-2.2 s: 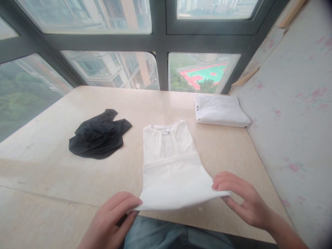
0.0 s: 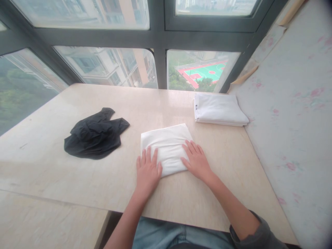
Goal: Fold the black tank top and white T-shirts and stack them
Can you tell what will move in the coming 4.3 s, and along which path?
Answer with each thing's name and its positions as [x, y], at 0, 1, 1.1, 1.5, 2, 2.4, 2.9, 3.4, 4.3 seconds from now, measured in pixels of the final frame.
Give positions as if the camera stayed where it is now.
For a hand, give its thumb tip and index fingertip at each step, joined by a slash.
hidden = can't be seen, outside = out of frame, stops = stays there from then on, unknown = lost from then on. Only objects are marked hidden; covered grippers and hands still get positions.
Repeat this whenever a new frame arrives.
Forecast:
white T-shirt: [169, 149] [171, 156] [173, 154] [214, 120] [218, 104] [220, 103] [221, 106] stops
black tank top: [95, 136] [95, 136] [95, 136] [95, 136] [95, 136] [95, 136] [95, 136] [95, 136] [144, 136]
left hand: [159, 162]/[157, 149] [152, 149]/[152, 148] [154, 146]/[154, 144] [188, 114]/[188, 110] [203, 105]/[196, 101] [198, 114]/[195, 106] [177, 150]/[181, 150] [125, 144]/[121, 138] [159, 159]/[160, 148]
right hand: [182, 158]/[182, 146] [192, 146]/[194, 144] [195, 144]/[197, 142] [244, 112]/[242, 110] [235, 107]/[237, 103] [237, 119]/[239, 114] [179, 152]/[175, 144] [177, 157]/[173, 148] [187, 150]/[189, 139]

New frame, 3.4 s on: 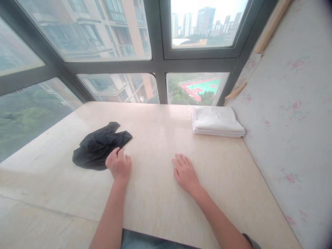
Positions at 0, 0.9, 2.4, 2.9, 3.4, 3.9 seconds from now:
black tank top: [99, 147] [145, 148] [155, 165] [155, 168] [155, 165] [153, 168]
left hand: [127, 155]/[124, 149] [159, 170]/[160, 160] [114, 169]/[114, 164] [173, 197]/[180, 194] [136, 175]/[141, 170] [163, 193]/[161, 186]
right hand: [176, 169]/[172, 160] [186, 161]/[188, 150] [188, 168]/[184, 161] [191, 168]/[188, 169] [190, 170]/[188, 173] [189, 178]/[187, 181]

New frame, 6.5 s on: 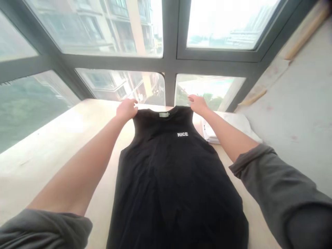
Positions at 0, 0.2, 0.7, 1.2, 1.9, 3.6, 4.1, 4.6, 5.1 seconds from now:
black tank top: [174, 183] [172, 183] [169, 181] [163, 164] [162, 165] [167, 179] [166, 179] [167, 183] [163, 178]
left hand: [140, 108]/[140, 105] [144, 138]/[144, 132] [139, 183]/[136, 168] [133, 197]/[129, 184] [102, 239]/[104, 229] outside unknown
right hand: [184, 101]/[185, 97] [191, 124]/[187, 120] [194, 167]/[192, 155] [203, 172]/[199, 162] [221, 197]/[216, 195] [255, 221]/[242, 209] [260, 228]/[251, 221] [253, 209]/[244, 203] [189, 163]/[189, 152]

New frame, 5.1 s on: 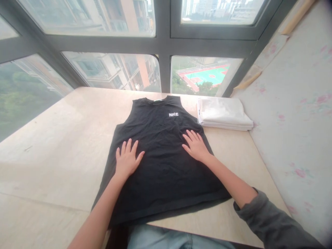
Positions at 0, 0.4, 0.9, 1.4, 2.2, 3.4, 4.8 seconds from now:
black tank top: [160, 159] [156, 149] [154, 148] [152, 148] [154, 154] [154, 150] [154, 147]
left hand: [143, 152]/[137, 141] [143, 156]/[142, 149] [142, 199]/[150, 194] [137, 196]/[142, 192] [132, 214]/[139, 215] [135, 215]/[137, 207] [132, 205]/[137, 199]
right hand: [183, 145]/[183, 136] [176, 145]/[176, 136] [186, 185]/[182, 187] [187, 186]/[182, 189] [192, 200]/[188, 206] [187, 195]/[187, 195] [183, 186]/[187, 190]

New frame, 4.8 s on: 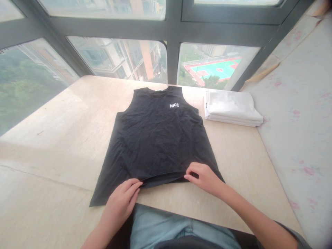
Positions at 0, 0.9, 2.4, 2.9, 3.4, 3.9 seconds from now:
left hand: [137, 189]/[142, 184] [130, 182]/[136, 177] [109, 171]/[110, 167] [108, 170]/[111, 166] [94, 158]/[94, 154] [98, 170]/[94, 171]
right hand: [186, 175]/[190, 179] [192, 173]/[190, 174] [204, 164]/[209, 165] [207, 154]/[204, 153] [212, 144]/[209, 146] [215, 144]/[217, 146]

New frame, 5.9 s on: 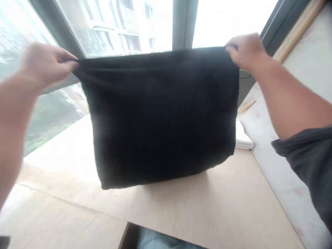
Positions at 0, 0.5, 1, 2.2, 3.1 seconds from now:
black tank top: hidden hidden [167, 132] [168, 164] [167, 165]

